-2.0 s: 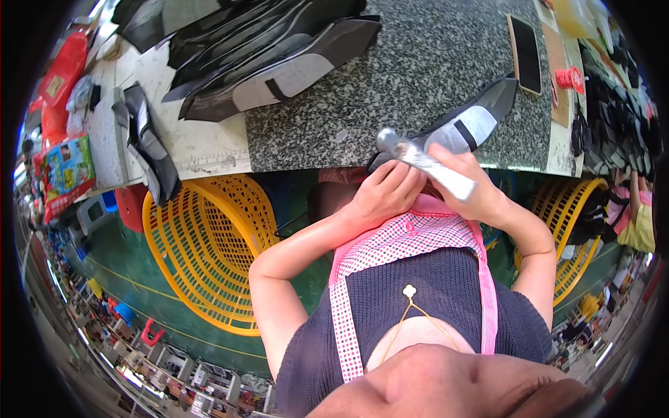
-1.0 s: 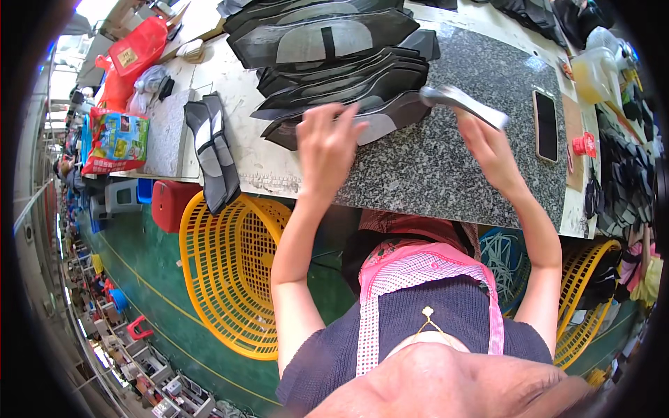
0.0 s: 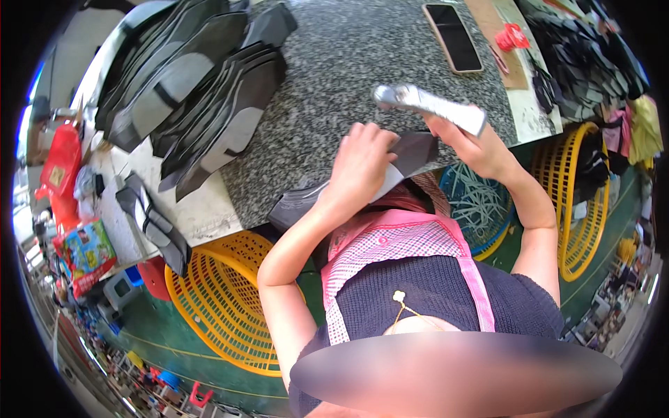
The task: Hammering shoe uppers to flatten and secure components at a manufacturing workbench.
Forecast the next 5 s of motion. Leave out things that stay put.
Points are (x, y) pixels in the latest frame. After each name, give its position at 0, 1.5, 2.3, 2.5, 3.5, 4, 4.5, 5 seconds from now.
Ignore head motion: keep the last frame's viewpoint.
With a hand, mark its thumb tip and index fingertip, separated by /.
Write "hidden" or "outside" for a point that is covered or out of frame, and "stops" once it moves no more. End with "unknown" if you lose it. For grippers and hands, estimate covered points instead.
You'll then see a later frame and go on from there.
metal hammer with wooden handle: (431, 109) (448, 137) (429, 143) (438, 146) (438, 138) (435, 142) (444, 144) (421, 160)
black and grey shoe upper: (366, 185) (370, 181) (365, 196) (371, 193) (387, 174) (389, 172) (384, 180) (383, 183)
left hand: (393, 161)/(397, 144) (393, 152)/(392, 146) (381, 164)/(380, 161) (383, 168)/(383, 164) (392, 150)/(389, 145) (384, 164)/(393, 149) (375, 172)/(379, 161) (371, 173)/(369, 167)
right hand: (428, 122)/(430, 129) (446, 148)/(445, 146) (432, 154)/(435, 151) (435, 161)/(437, 158) (441, 147)/(437, 139) (442, 159)/(441, 149) (446, 158)/(446, 153) (428, 172)/(429, 165)

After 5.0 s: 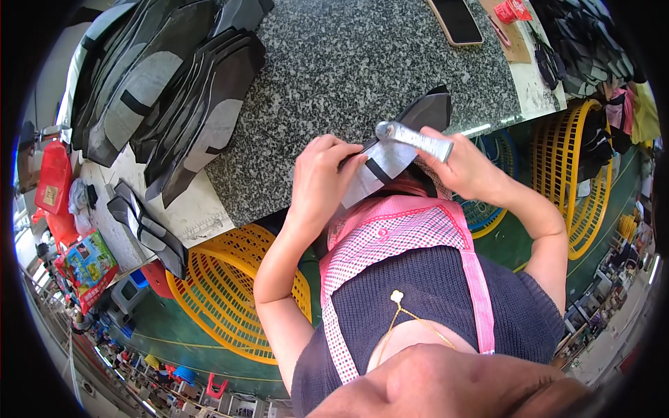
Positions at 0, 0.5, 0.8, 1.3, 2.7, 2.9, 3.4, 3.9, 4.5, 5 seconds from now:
metal hammer with wooden handle: (417, 141) (411, 132) (397, 145) (430, 108) (400, 139) (398, 141) (399, 140) (396, 141) (384, 163) (378, 140)
black and grey shoe upper: (376, 169) (374, 171) (377, 171) (390, 144) (396, 128) (396, 128) (397, 128) (396, 129) (398, 132) (390, 131)
left hand: (363, 159)/(360, 151) (354, 172)/(351, 165) (352, 175)/(347, 168) (367, 155)/(365, 148) (358, 157)/(350, 141) (358, 150)/(351, 143) (355, 148)/(347, 145) (349, 156)/(351, 144) (343, 158)/(340, 151) (331, 166)/(328, 156)
right hand: (426, 154)/(426, 146) (419, 147)/(417, 138) (407, 164)/(404, 155) (427, 135)/(423, 123) (413, 152)/(414, 141) (412, 151)/(413, 142) (410, 150)/(413, 141) (418, 148)/(413, 137) (397, 167)/(403, 157) (390, 155)/(395, 149)

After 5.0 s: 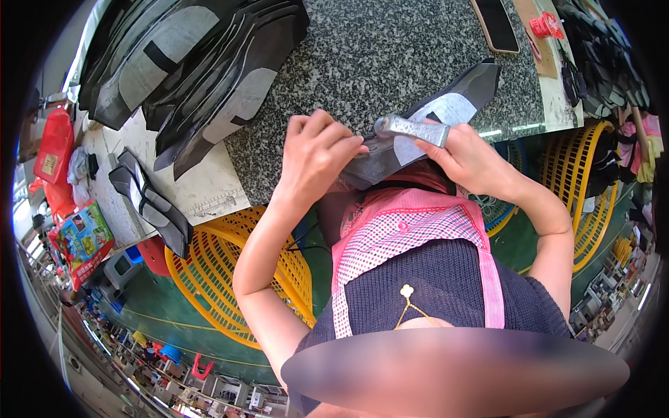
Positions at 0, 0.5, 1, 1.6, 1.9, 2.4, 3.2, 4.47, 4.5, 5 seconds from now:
metal hammer with wooden handle: (415, 131) (406, 136) (403, 149) (382, 153) (500, 72) (373, 43) (239, 75) (456, 94) (461, 96) (470, 102)
black and grey shoe upper: (429, 123) (429, 122) (433, 123) (431, 118) (332, 148) (147, 204) stops
black and grey shoe upper: (237, 114) (237, 114) (237, 114) (237, 114) (237, 114) (237, 114) (237, 114) (373, 162) (375, 165) (372, 168)
left hand: (361, 151)/(361, 140) (361, 152)/(350, 146) (364, 158)/(358, 152) (394, 177)/(401, 162) (282, 185)/(278, 169) (197, 162)/(177, 160) (243, 118)/(232, 124) (374, 131)/(366, 110) (386, 126)/(378, 104) (409, 111)/(411, 106)
right hand: (426, 147)/(430, 142) (418, 149)/(418, 144) (420, 157)/(412, 143) (402, 157)/(400, 146) (509, 88)/(479, 101) (378, 58)/(364, 68) (236, 94)/(252, 67) (458, 103)/(457, 112) (466, 109)/(462, 118) (477, 113)/(470, 119)

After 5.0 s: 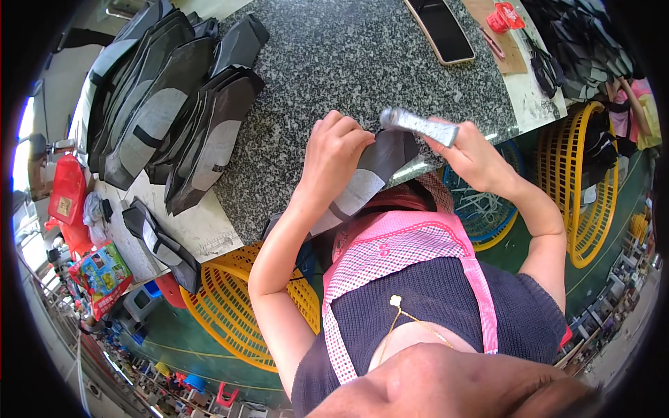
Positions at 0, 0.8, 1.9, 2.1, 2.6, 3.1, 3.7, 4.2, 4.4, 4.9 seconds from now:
metal hammer with wooden handle: (422, 126) (408, 150) (398, 159) (399, 153) (417, 128) (415, 142) (426, 139) (415, 140) (402, 159) (393, 160)
black and grey shoe upper: (341, 204) (344, 203) (346, 215) (348, 213) (372, 176) (374, 175) (373, 181) (373, 183) (375, 184) (374, 191)
left hand: (370, 145)/(370, 139) (367, 162)/(369, 153) (356, 182)/(355, 172) (353, 189)/(356, 178) (377, 145)/(373, 139) (366, 162)/(371, 147) (360, 172)/(362, 162) (359, 176)/(364, 165) (352, 175)/(349, 171) (352, 191)/(348, 184)
right hand: (428, 137)/(428, 142) (425, 152)/(425, 146) (407, 170)/(410, 162) (407, 167)/(411, 160) (422, 136)/(425, 136) (426, 149)/(427, 140) (424, 157)/(425, 150) (418, 160)/(420, 155) (409, 167)/(409, 159) (402, 173)/(409, 167)

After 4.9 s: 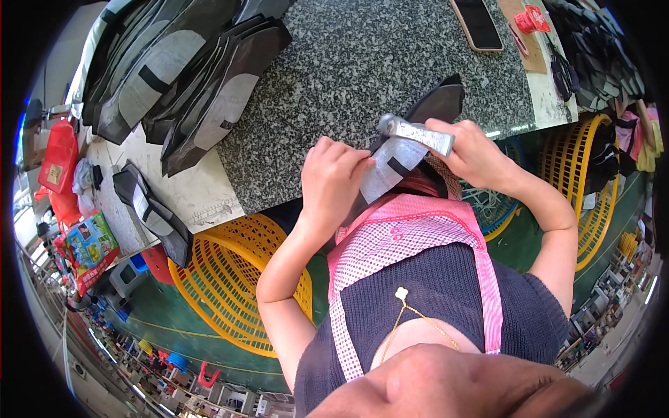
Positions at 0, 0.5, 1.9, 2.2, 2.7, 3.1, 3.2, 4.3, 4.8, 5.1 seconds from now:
metal hammer with wooden handle: (418, 135) (423, 134) (411, 139) (398, 159) (400, 151) (392, 154) (397, 163) (408, 128) (429, 43) (242, 95)
black and grey shoe upper: (396, 164) (395, 168) (407, 141) (406, 139) (401, 143) (400, 141) (402, 143) (372, 165) (143, 205) (146, 209)
black and grey shoe upper: (225, 118) (225, 118) (225, 118) (225, 118) (225, 118) (225, 118) (225, 118) (225, 118) (225, 118) (209, 132)
left hand: (370, 163)/(367, 155) (363, 174)/(366, 165) (357, 169)/(356, 157) (353, 171)/(353, 158) (347, 180)/(346, 169) (347, 180)/(337, 175) (348, 180)/(338, 176) (367, 178)/(376, 158) (175, 207)/(162, 203) (220, 133)/(191, 127)
right hand: (427, 148)/(433, 144) (422, 155)/(425, 151) (425, 153)/(426, 146) (413, 165)/(417, 159) (408, 167)/(412, 160) (404, 171)/(403, 160) (403, 175)/(401, 166) (416, 143)/(408, 136) (430, 51)/(416, 64) (227, 103)/(256, 92)

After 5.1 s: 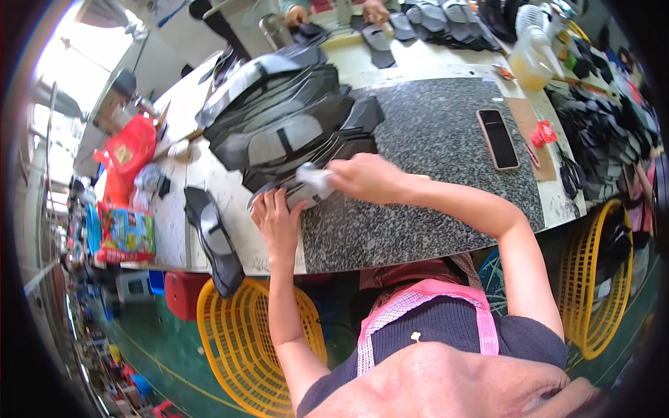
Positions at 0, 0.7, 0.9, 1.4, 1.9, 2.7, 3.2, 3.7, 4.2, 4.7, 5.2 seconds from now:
metal hammer with wooden handle: (337, 179) (312, 165) (385, 195) (479, 224) (481, 217) (471, 223) (472, 220) (458, 237) (459, 236) (486, 209) (489, 199)
black and grey shoe upper: (304, 195) (448, 263) (411, 256) (416, 250) (411, 257) (412, 257) (413, 260) (417, 264) (414, 267) (434, 245) (448, 238)
left hand: (305, 202)/(285, 188) (429, 272)/(428, 253) (395, 262)/(393, 239) (437, 237)/(436, 208) (439, 221)/(442, 214) (434, 231)/(439, 224) (434, 235)/(433, 230) (426, 240)/(425, 235) (415, 252)/(416, 248) (428, 233)/(434, 227) (434, 234)/(437, 226)
right hand: (327, 180)/(345, 181) (303, 181)/(326, 173) (380, 199)/(392, 200) (479, 229)/(478, 231) (482, 224)/(484, 227) (474, 226)/(471, 218) (472, 228)/(470, 221) (467, 240)/(469, 235) (466, 248)/(466, 242) (482, 223)/(481, 218) (484, 208)/(484, 214)

